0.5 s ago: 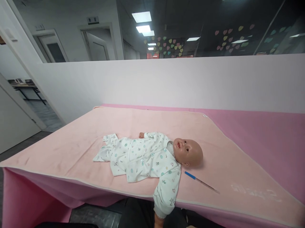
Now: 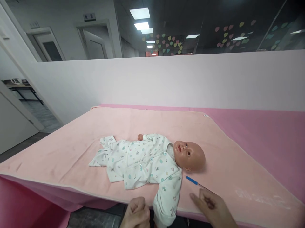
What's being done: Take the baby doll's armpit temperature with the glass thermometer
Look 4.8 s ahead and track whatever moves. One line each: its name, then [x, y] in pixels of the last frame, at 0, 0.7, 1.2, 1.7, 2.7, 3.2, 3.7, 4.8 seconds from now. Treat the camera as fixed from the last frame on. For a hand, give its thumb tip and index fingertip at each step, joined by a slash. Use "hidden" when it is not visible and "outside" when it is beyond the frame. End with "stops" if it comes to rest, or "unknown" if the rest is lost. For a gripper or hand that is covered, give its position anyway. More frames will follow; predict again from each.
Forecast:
glass thermometer with blue end: [202, 186] [213, 184] [214, 184] [206, 165] [231, 164] [236, 153] [206, 156] [196, 172]
left hand: [146, 203]/[137, 215] [135, 171]/[134, 163] stops
right hand: [192, 196]/[207, 211] [216, 184]/[218, 189] [206, 178]/[211, 195] [222, 143]/[212, 147] [208, 153]/[209, 167] [208, 147]/[193, 154] [199, 148]/[192, 157] [197, 152]/[193, 171]

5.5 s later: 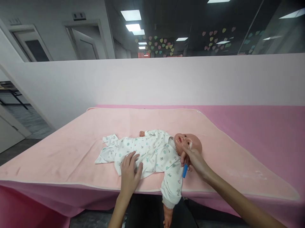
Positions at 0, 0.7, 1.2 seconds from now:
glass thermometer with blue end: [187, 160] [191, 154] [209, 143]
right hand: [188, 139]/[187, 159] [194, 141]/[204, 152] [197, 134]/[194, 150]

